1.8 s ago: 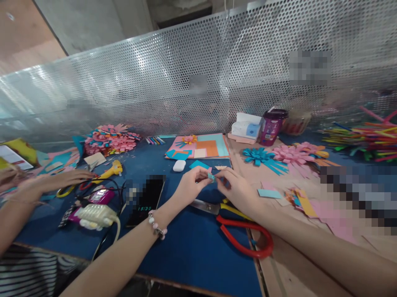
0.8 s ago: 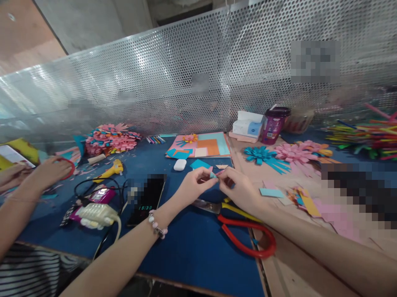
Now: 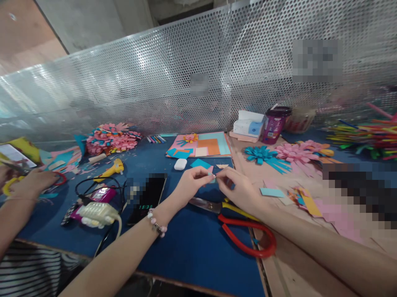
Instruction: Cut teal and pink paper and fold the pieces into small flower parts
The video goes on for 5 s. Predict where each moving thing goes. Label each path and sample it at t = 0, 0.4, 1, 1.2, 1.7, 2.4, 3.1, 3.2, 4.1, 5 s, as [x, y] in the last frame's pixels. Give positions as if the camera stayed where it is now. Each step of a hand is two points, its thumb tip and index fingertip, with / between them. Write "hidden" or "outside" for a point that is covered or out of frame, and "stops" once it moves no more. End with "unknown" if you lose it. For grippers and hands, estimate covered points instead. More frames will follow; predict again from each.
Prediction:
left hand: [214, 177]/[213, 178] [214, 178]/[213, 179] [215, 180]/[214, 177] [216, 182]/[215, 177] [216, 182]/[217, 178] [217, 182]/[218, 178] [214, 180]/[212, 176] [214, 180]/[210, 175] [213, 173]/[220, 177] [217, 185]/[220, 189]

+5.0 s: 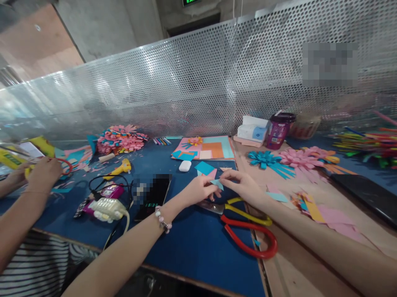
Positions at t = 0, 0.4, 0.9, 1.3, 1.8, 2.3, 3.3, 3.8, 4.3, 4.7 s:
left hand: [220, 187]/[223, 191] [220, 183]/[224, 188] [220, 183]/[225, 187] [219, 183]/[224, 189] [219, 182]/[223, 188] [220, 185]/[222, 192] [220, 183]/[223, 190] [219, 182]/[224, 187] [217, 179]/[221, 184] [218, 180]/[223, 182]

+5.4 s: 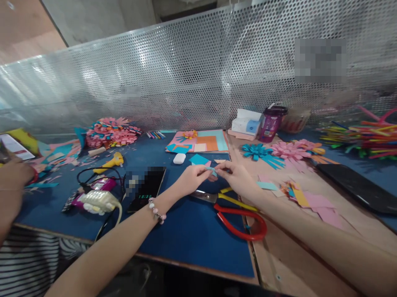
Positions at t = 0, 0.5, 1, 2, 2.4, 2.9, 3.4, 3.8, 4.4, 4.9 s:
small light-aqua folded paper piece: [214, 173] [214, 174] [214, 173] [215, 177] [216, 178] [196, 160] [183, 170] [184, 169] stops
teal paper square: [198, 160] [198, 160] [198, 160] [198, 160] [198, 160] [198, 160] [197, 159] [200, 160] [216, 166] [219, 168]
left hand: [213, 172]/[217, 177] [214, 171]/[217, 178] [214, 172]/[216, 179] [215, 175]/[217, 183] [216, 176]/[217, 183] [198, 161]/[197, 167] [184, 168]/[174, 177] [202, 157]/[205, 165] [216, 173]/[219, 175] [224, 179]/[224, 177]
right hand: [217, 169]/[214, 172] [217, 168]/[216, 172] [218, 171]/[218, 177] [217, 170]/[214, 173] [216, 169]/[215, 174] [208, 153]/[207, 159] [200, 165]/[202, 160] [203, 163]/[205, 162] [222, 179]/[221, 161] [229, 172]/[225, 158]

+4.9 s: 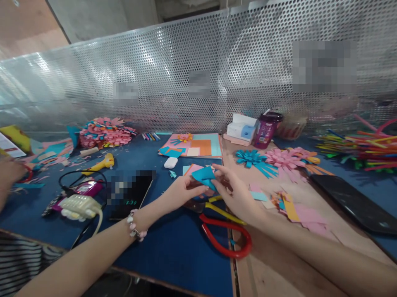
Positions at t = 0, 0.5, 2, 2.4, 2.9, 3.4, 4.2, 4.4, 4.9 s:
left hand: [209, 189]/[212, 186] [209, 186]/[210, 181] [203, 180]/[202, 171] [202, 179]/[201, 176] [202, 179]/[200, 178] stops
right hand: [216, 181]/[212, 166] [218, 183]/[212, 169] [210, 185]/[210, 186] [210, 182]/[208, 182] [209, 180]/[210, 183] [211, 180]/[210, 183] [211, 179]/[211, 183] [212, 179]/[211, 183] [214, 178]/[210, 180]

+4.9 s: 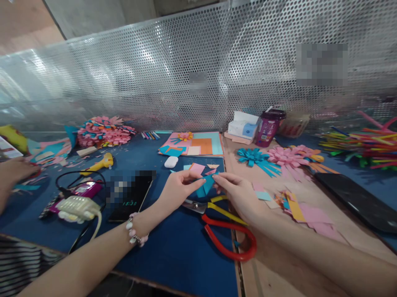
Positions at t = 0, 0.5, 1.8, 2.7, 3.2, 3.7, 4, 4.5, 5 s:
right hand: [216, 177]/[212, 179] [217, 177]/[213, 179] [219, 175]/[215, 177] [209, 182]/[211, 191] [207, 188]/[209, 197] [205, 188]/[209, 200] [205, 189]/[208, 200] [207, 185]/[208, 194] [208, 185]/[210, 193]

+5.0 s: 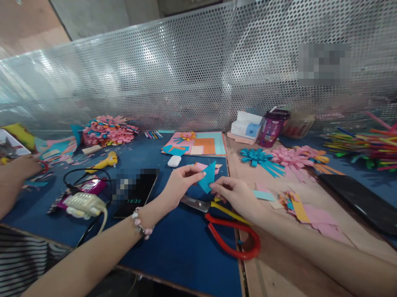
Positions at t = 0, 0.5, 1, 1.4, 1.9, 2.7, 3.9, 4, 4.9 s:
teal paper square: [208, 177] [208, 177] [208, 178] [208, 180] [207, 184] [209, 188] [209, 194] [208, 182] [216, 191]
left hand: [205, 174]/[204, 174] [205, 175]/[205, 174] [206, 176]/[204, 175] [208, 179]/[207, 177] [209, 181]/[209, 180] [209, 181]/[211, 178] [210, 188]/[209, 185] [208, 183]/[208, 180] [210, 196]/[207, 195]
right hand: [212, 184]/[214, 192] [212, 182]/[212, 186] [212, 182]/[214, 187] [211, 183]/[214, 187] [211, 182]/[214, 187] [214, 181]/[216, 186] [213, 180]/[212, 183] stops

